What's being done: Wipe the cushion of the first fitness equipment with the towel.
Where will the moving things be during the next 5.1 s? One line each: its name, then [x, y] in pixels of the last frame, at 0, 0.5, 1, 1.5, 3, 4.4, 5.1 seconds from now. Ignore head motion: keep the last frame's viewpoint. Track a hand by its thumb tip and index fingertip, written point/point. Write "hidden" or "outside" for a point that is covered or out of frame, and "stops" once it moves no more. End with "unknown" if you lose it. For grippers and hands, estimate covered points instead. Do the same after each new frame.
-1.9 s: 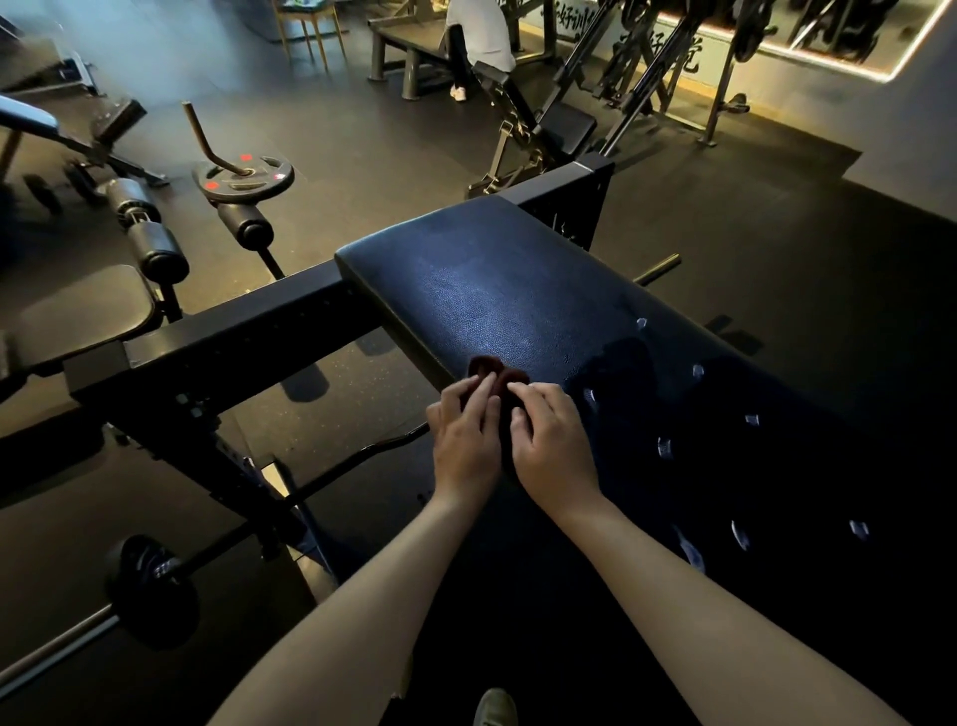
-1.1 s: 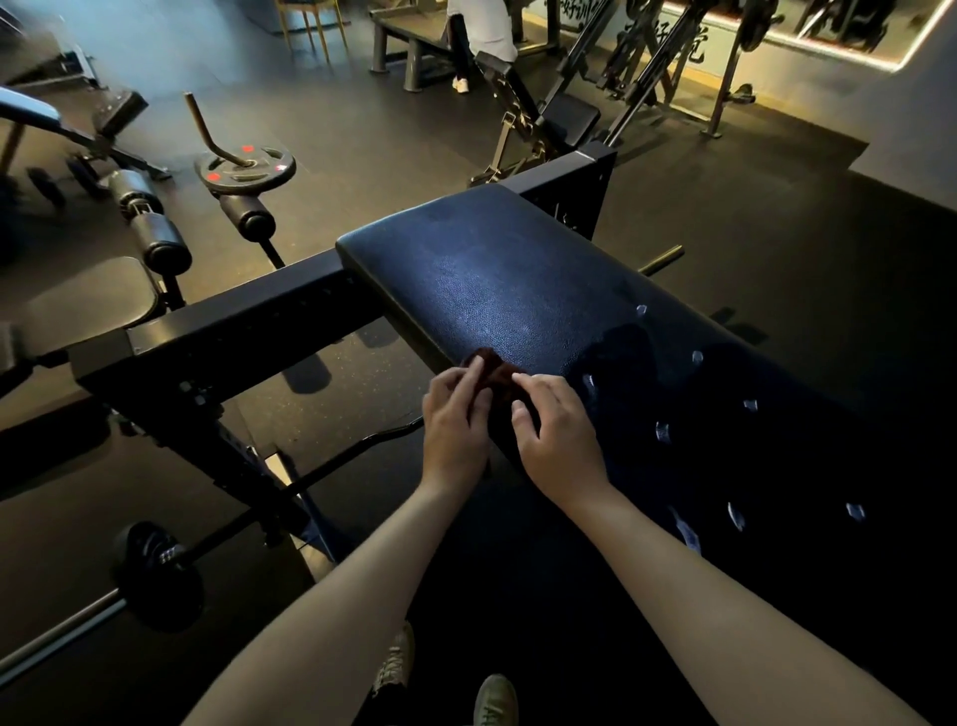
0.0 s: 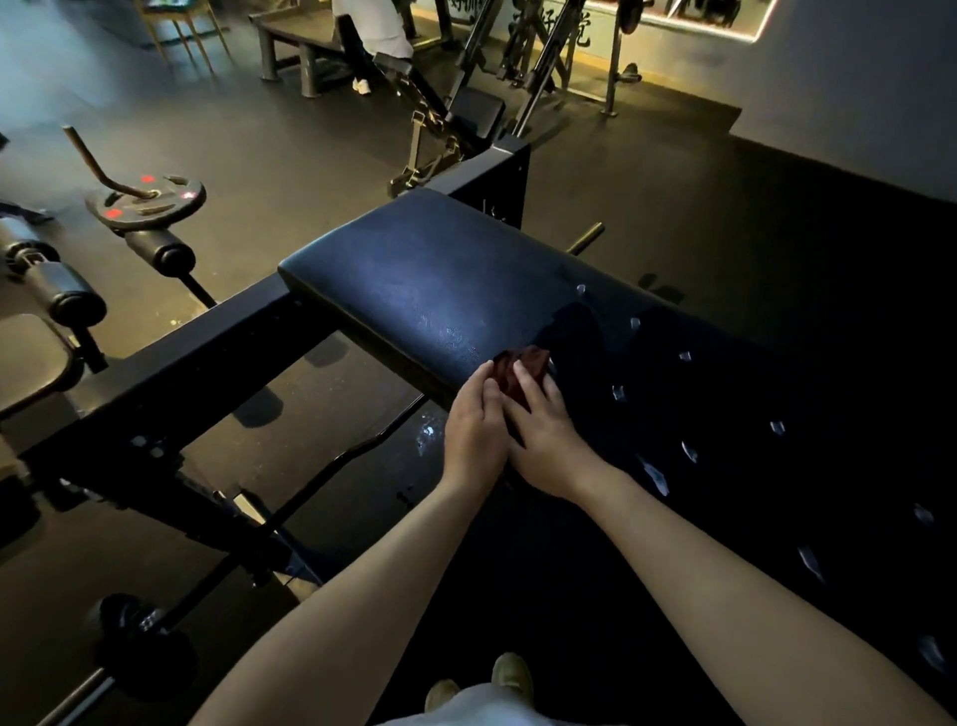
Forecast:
dark red towel: [520, 371] [553, 338] [557, 322] [561, 320] [598, 297] [578, 269] [585, 260]
left hand: [491, 381]/[494, 363] [502, 381]/[492, 360] [513, 365]/[500, 348] [512, 364]/[500, 348] [546, 313]/[544, 296] [552, 277]/[550, 267] [531, 273]/[533, 261]
right hand: [497, 425]/[489, 379] [534, 364]/[542, 342] [546, 351]/[541, 327] [555, 352]/[545, 332] [598, 315]/[595, 297] [585, 287]/[579, 277] [572, 276]/[584, 258]

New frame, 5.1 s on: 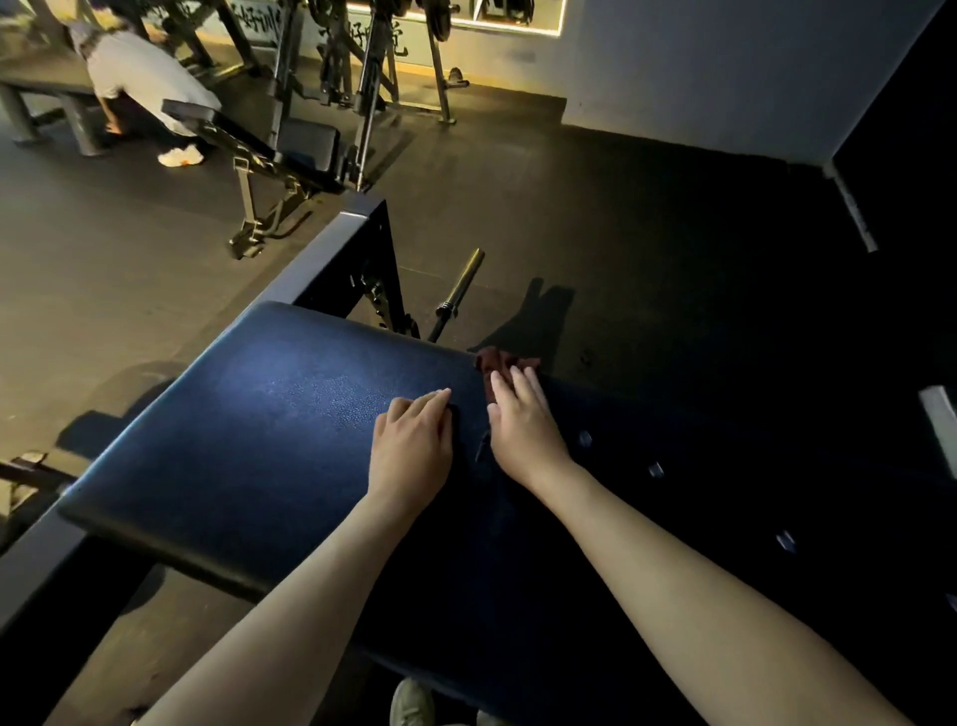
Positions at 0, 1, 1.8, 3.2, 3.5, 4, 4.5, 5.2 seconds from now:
dark red towel: [504, 371] [496, 379] [571, 377] [559, 437] [565, 437] [573, 436] [561, 489] [545, 536]
left hand: [445, 412]/[441, 388] [466, 413]/[467, 390] [532, 434]/[521, 410] [558, 476]/[535, 448] [562, 485]/[538, 454] [561, 519]/[533, 482] [554, 573]/[529, 530] [538, 576]/[528, 549]
right hand: [495, 399]/[500, 366] [495, 410]/[491, 389] [579, 405]/[568, 384] [584, 452]/[570, 442] [581, 464]/[571, 441] [579, 471]/[567, 434] [586, 523]/[572, 485] [580, 559]/[553, 523]

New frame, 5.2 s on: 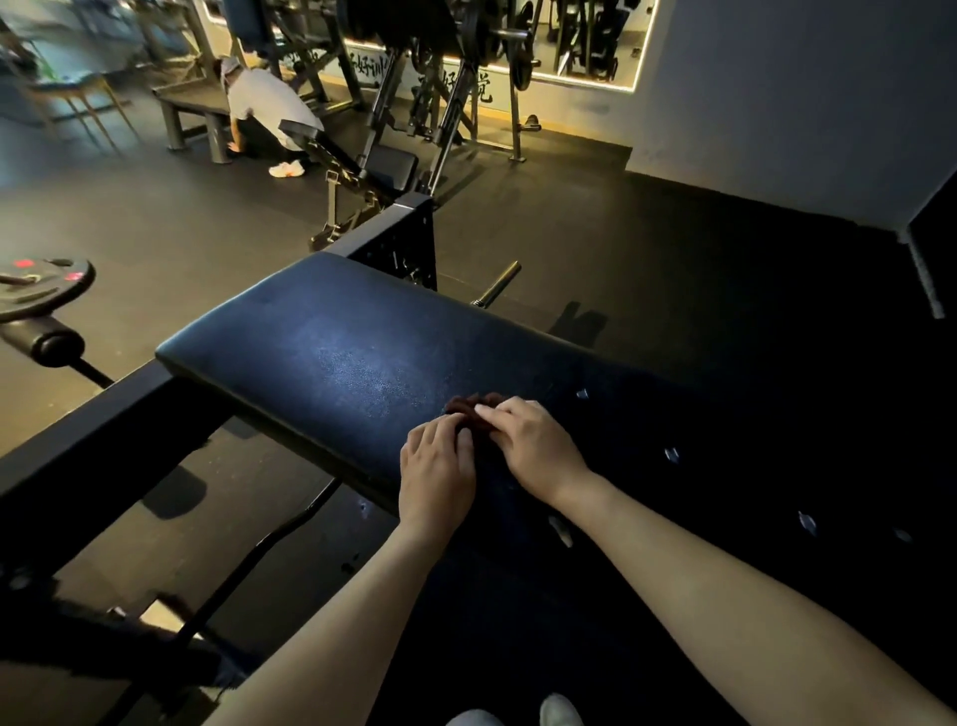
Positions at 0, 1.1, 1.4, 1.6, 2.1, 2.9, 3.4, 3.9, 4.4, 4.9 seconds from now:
dark red towel: [474, 410] [462, 403] [474, 420] [522, 382] [507, 387] [433, 423] [408, 419] [392, 433] [370, 436] [369, 440]
left hand: [461, 433]/[461, 419] [467, 431]/[461, 416] [470, 455]/[463, 434] [484, 447]/[473, 423] [477, 446]/[466, 424] [409, 453]/[398, 435] [400, 457]/[394, 434] [368, 466]/[368, 438] [384, 472]/[378, 440] [367, 464]/[366, 437]
right hand: [496, 430]/[483, 404] [489, 416]/[472, 401] [507, 425]/[487, 411] [544, 406]/[530, 381] [529, 408]/[523, 380] [449, 424]/[436, 414] [432, 435]/[417, 418] [401, 452]/[394, 436] [424, 447]/[416, 428] [398, 476]/[395, 445]

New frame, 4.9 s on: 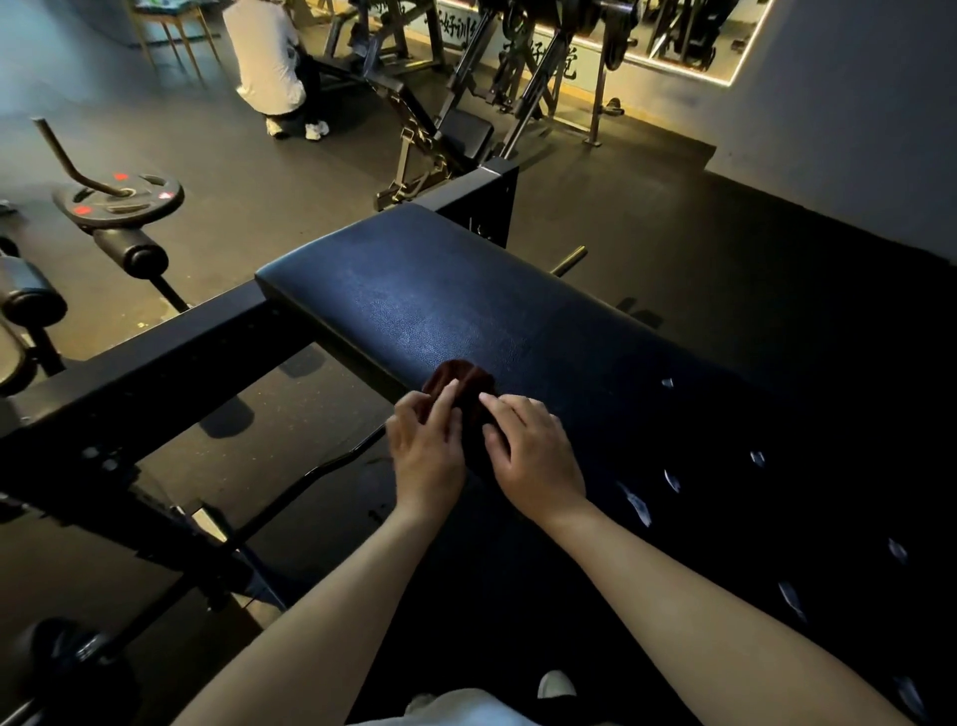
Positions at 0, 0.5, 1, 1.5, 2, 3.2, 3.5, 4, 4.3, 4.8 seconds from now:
dark red towel: [459, 389] [439, 380] [469, 400] [505, 414] [525, 421] [598, 469] [562, 464] [591, 478] [616, 488] [592, 473]
left hand: [456, 411]/[455, 386] [421, 393]/[425, 375] [473, 436]/[474, 414] [507, 445]/[507, 417] [520, 447]/[515, 419] [606, 514]/[593, 475] [541, 480]/[534, 451] [579, 507]/[573, 470] [619, 529]/[603, 488] [589, 503]/[577, 468]
right hand: [488, 427]/[486, 397] [461, 421]/[456, 396] [497, 436]/[499, 414] [534, 454]/[535, 429] [560, 476]/[557, 447] [623, 515]/[611, 484] [620, 516]/[607, 483] [634, 524]/[615, 493] [669, 517]/[651, 494] [654, 537]/[634, 506]

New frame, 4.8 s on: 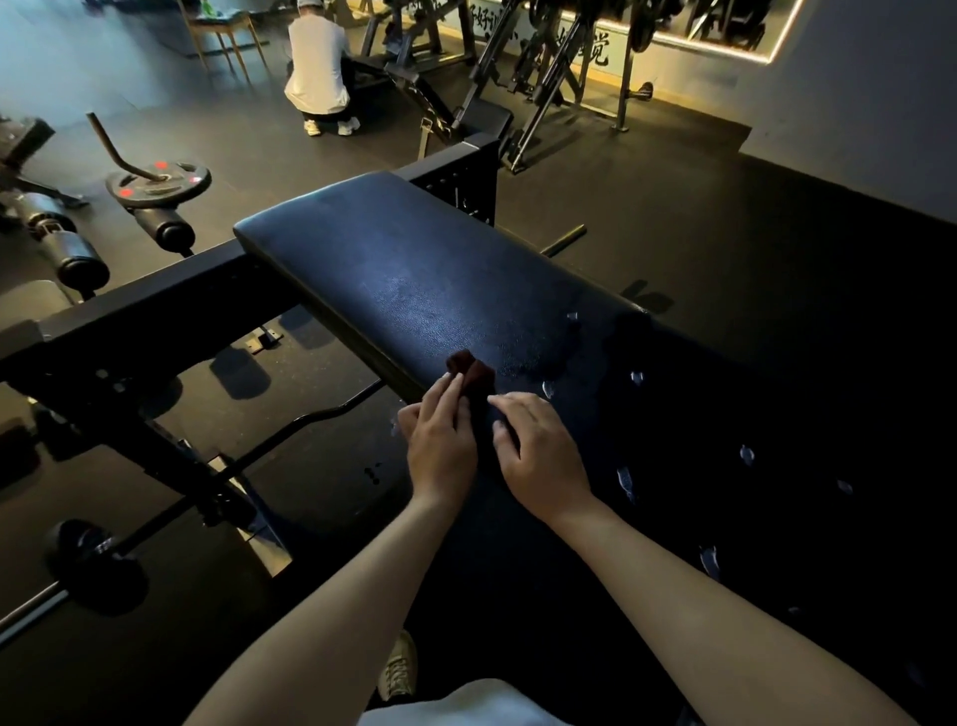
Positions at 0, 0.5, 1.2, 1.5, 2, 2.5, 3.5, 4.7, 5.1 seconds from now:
dark red towel: [470, 377] [470, 389] [524, 399] [519, 389] [520, 371] [494, 389] [491, 397] [507, 378] [509, 367]
left hand: [462, 401]/[458, 374] [452, 400]/[449, 374] [508, 413]/[510, 388] [489, 417]/[488, 393] [490, 419]/[489, 396] [486, 422]/[480, 398] [487, 428]/[478, 404] [496, 408]/[485, 384] [504, 391]/[494, 366]
right hand: [502, 422]/[494, 400] [509, 431]/[505, 407] [514, 451]/[511, 406] [550, 403]/[539, 375] [537, 395]/[536, 359] [522, 413]/[503, 395] [505, 434]/[492, 412] [541, 396]/[524, 373] [532, 394]/[521, 371]

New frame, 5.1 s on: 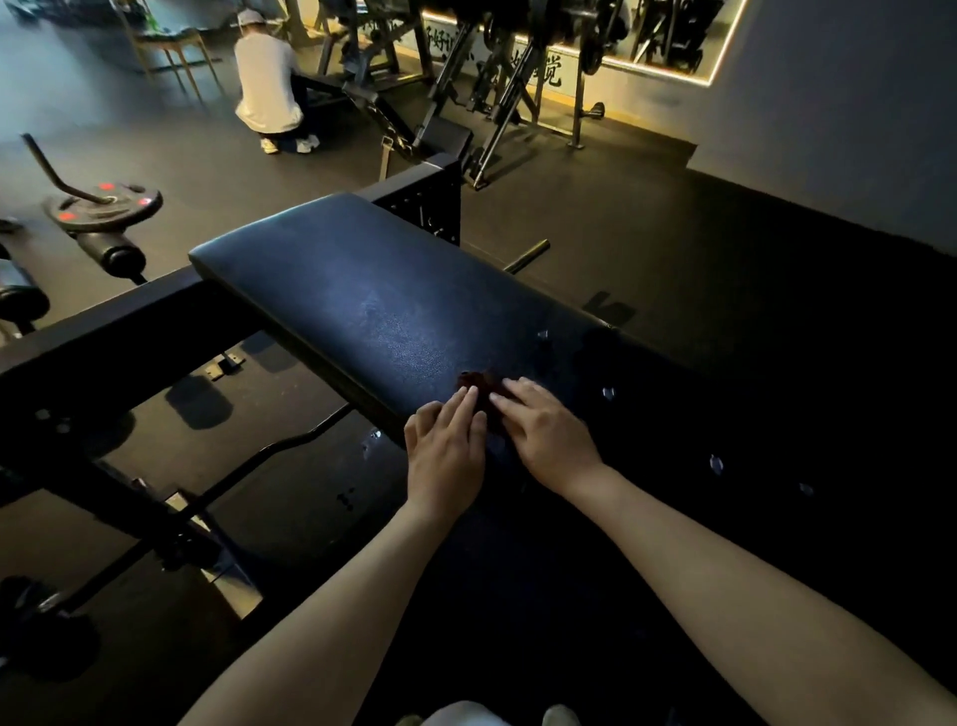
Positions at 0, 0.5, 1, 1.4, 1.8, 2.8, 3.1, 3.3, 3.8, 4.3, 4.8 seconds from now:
dark red towel: [483, 389] [527, 359] [574, 324] [537, 320] [525, 339] [524, 329] [521, 325] [558, 320] [571, 304] [543, 295] [549, 315]
left hand: [479, 415]/[469, 389] [499, 381]/[497, 363] [523, 349]/[520, 332] [521, 343]/[512, 330] [517, 341]/[512, 329] [524, 342]/[516, 330] [516, 339]/[513, 327] [524, 342]/[519, 325] [532, 321]/[526, 308] [534, 318]/[525, 310] [544, 334]/[535, 325]
right hand: [507, 416]/[496, 393] [552, 378]/[545, 358] [587, 341]/[588, 327] [561, 328]/[553, 311] [529, 364]/[522, 352] [537, 352]/[535, 332] [530, 358]/[515, 336] [577, 326]/[572, 311] [578, 316]/[582, 293] [552, 316]/[545, 299] [562, 338]/[552, 323]

